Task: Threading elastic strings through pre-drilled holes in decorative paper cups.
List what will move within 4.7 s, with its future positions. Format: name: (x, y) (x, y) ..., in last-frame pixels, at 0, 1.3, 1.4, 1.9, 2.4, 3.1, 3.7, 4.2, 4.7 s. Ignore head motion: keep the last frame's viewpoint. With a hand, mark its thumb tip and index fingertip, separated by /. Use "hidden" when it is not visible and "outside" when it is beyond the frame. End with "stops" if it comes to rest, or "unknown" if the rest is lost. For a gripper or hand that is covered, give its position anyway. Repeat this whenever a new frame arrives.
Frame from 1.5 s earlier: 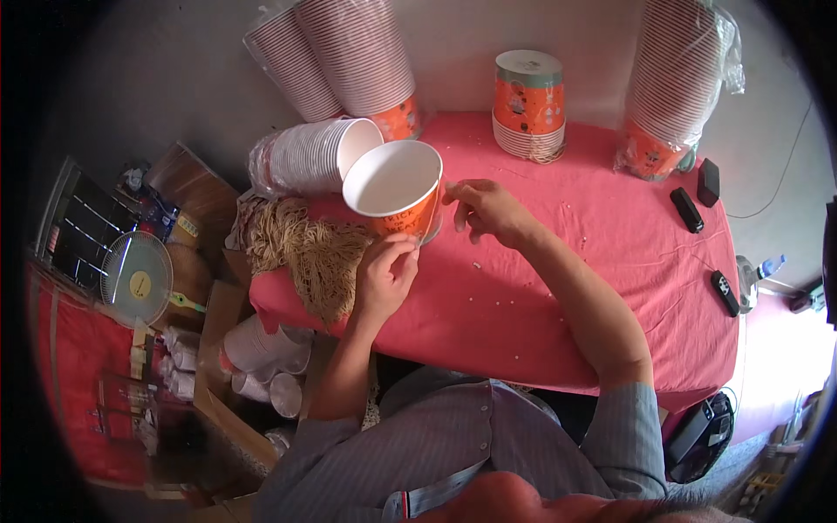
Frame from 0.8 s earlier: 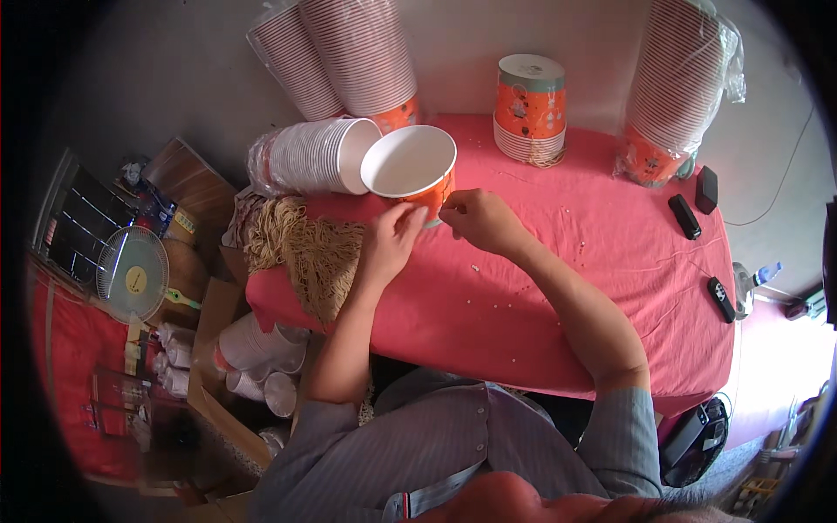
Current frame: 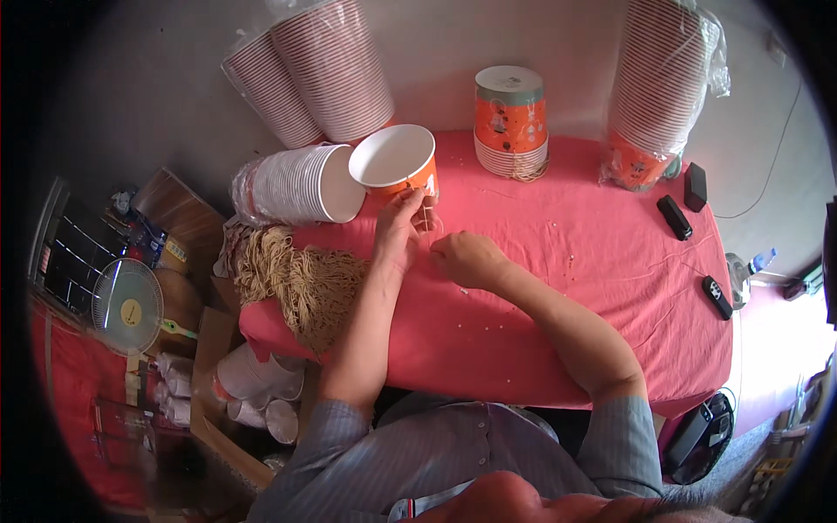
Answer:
orange paper cup with white interior: (396, 166) (396, 166) (396, 166) (396, 166) (396, 166) (426, 205) (421, 232) stops
tan elastic string: (432, 225) (423, 210) (425, 214) (424, 230) (434, 201) (433, 231) (435, 306) (432, 303) (429, 311)
left hand: (418, 191)/(427, 190) (443, 222)/(444, 230) (433, 206)/(437, 212) (410, 189)/(419, 190) (424, 195)/(434, 197) (435, 240)/(440, 243) (438, 314)/(446, 315) (422, 309)/(434, 309) (418, 309)/(430, 307)
right hand: (436, 256)/(447, 260) (428, 226)/(433, 239) (429, 225)/(434, 239) (440, 253)/(449, 255) (447, 198)/(435, 205) (445, 234)/(438, 229) (447, 302)/(436, 297) (454, 327)/(438, 317) (451, 329)/(444, 327)

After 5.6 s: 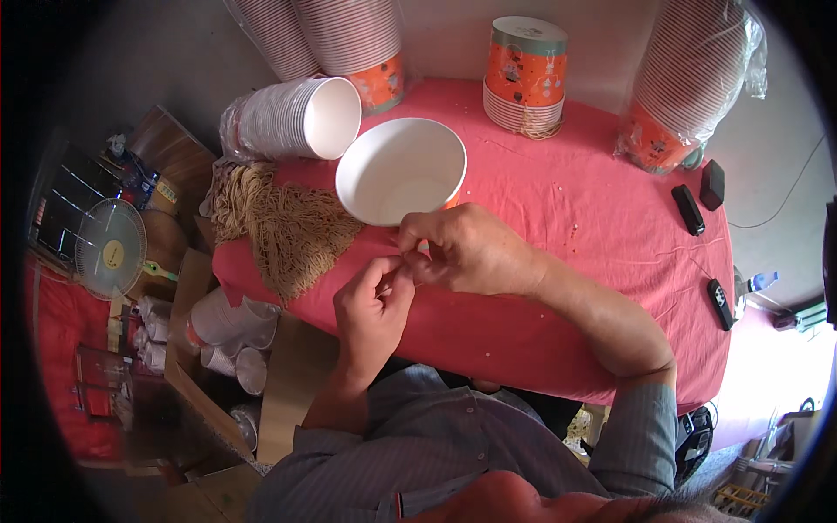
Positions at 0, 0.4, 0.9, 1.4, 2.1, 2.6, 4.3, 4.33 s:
left hand: (407, 273)/(403, 265) (399, 265)/(394, 257) (399, 261)/(396, 252) (397, 264)/(395, 256) (397, 262)/(396, 250) (394, 262)/(391, 249) (394, 252)/(395, 245) (394, 253)/(395, 245)
right hand: (418, 264)/(412, 251) (414, 257)/(403, 243) (419, 258)/(407, 247) (421, 259)/(409, 248) (415, 249)/(401, 236) stops

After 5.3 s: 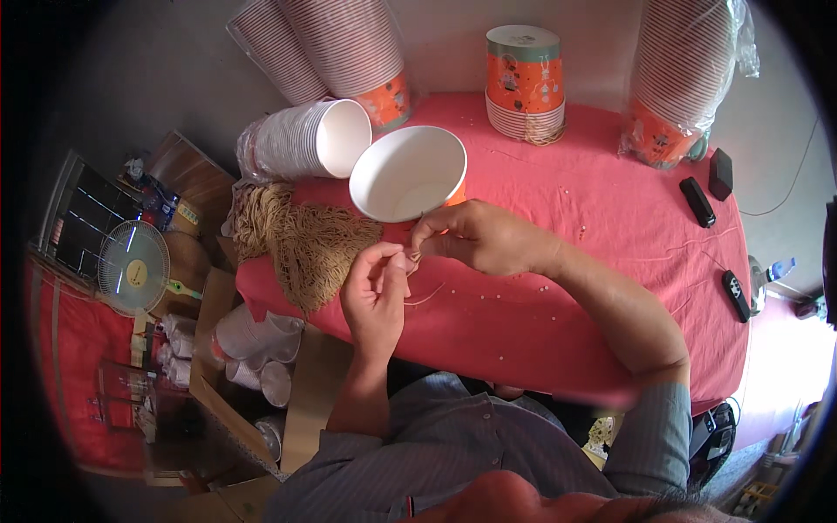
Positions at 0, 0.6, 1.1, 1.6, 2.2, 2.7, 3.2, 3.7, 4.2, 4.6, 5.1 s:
tan elastic string: (413, 258) (412, 252) (416, 254) (421, 263) (416, 263) (415, 259) (429, 267) (426, 260) (436, 254) stops
left hand: (402, 259)/(400, 248) (410, 261)/(419, 256) (409, 258)/(413, 255) (412, 261)/(417, 261) (408, 265)/(408, 259) (397, 263)/(403, 260) (406, 263)/(412, 259) (406, 251)/(412, 249) (423, 254)/(430, 250) stops
right hand: (429, 252)/(422, 253) (428, 248)/(420, 241) (429, 251)/(423, 243) (433, 257)/(428, 258) (435, 260)/(426, 258) (440, 240)/(442, 239) (446, 257)/(456, 266) (443, 274)/(445, 284) (446, 256)/(439, 257) stops

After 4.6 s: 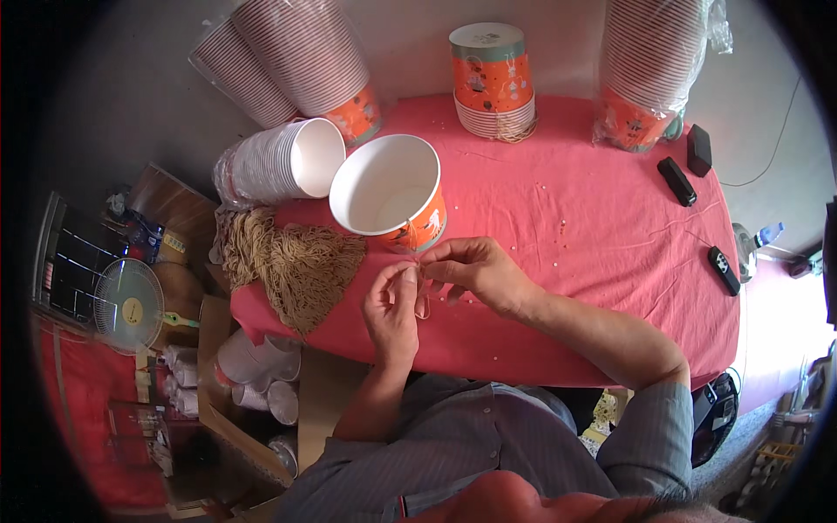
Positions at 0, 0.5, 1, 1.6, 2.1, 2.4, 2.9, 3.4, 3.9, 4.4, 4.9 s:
left hand: (407, 269)/(412, 263) (412, 272)/(416, 267) (406, 272)/(414, 269) (416, 255)/(419, 249) (417, 253)/(421, 247) (413, 252)/(417, 244) (423, 247)/(427, 243) (415, 249)/(417, 240) stops
right hand: (432, 268)/(423, 267) (431, 268)/(422, 270) (432, 263)/(428, 272) (435, 265)/(431, 269) (433, 265)/(430, 268) (434, 265)/(432, 266) (433, 269)/(433, 272) (430, 266)/(432, 268) (435, 249)/(435, 258) (433, 266)/(434, 270) (431, 271)/(430, 273)

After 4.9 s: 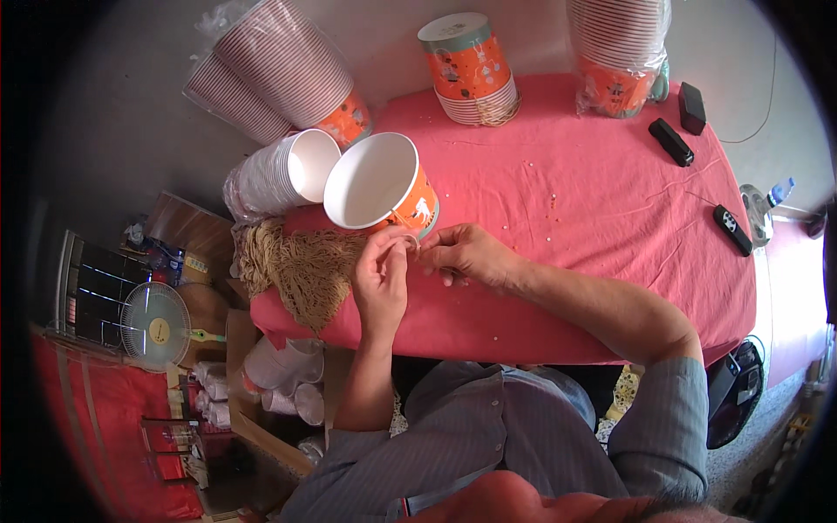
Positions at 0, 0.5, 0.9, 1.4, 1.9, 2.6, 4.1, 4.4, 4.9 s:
tan elastic string: (417, 248) (420, 248) (416, 246) (416, 245) (415, 239) (432, 231) (422, 202) (437, 198) (439, 197)
left hand: (404, 244)/(407, 231) (415, 260)/(417, 247) (410, 252)/(411, 243) (412, 255)/(413, 244) (406, 260)/(406, 252) (420, 218)/(419, 212) (368, 207)/(367, 202) (403, 216)/(398, 198) (432, 204)/(431, 194)
right hand: (424, 258)/(424, 261) (427, 257)/(423, 258) (423, 265)/(415, 257) (427, 259)/(423, 261) (432, 240)/(427, 239) (449, 244)/(439, 241) (459, 196)/(445, 188) (459, 173)/(439, 156) (449, 194)/(430, 179)

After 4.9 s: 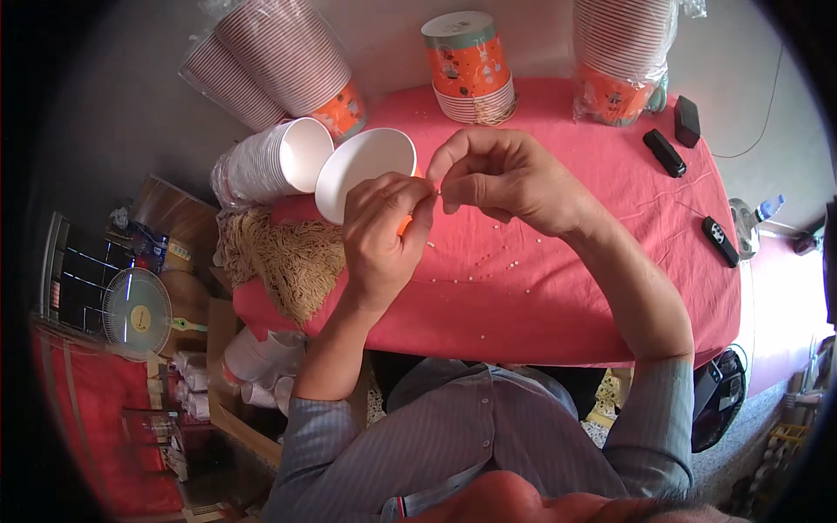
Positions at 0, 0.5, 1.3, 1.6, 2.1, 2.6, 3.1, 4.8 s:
orange paper cup with white interior: (371, 184) (370, 184) (367, 185) (367, 184) (368, 184) (374, 185) (420, 149) (482, 137)
tan elastic string: (437, 192) (444, 167) (482, 276) (498, 189) (516, 144) (518, 194) (470, 172) (527, 160)
left hand: (429, 199)/(428, 189) (388, 213)/(386, 207) (387, 211)/(383, 205) (389, 210)/(385, 204) (390, 211)/(387, 205) (322, 189)/(320, 178) (367, 143)/(371, 137) (432, 157)/(426, 153)
right hand: (449, 190)/(430, 174) (511, 132)/(499, 117) (614, 309)/(592, 378) (606, 249)/(622, 218) (683, 111)/(660, 66) (630, 88)/(592, 63) (474, 142)/(471, 142) (460, 203)/(453, 198)

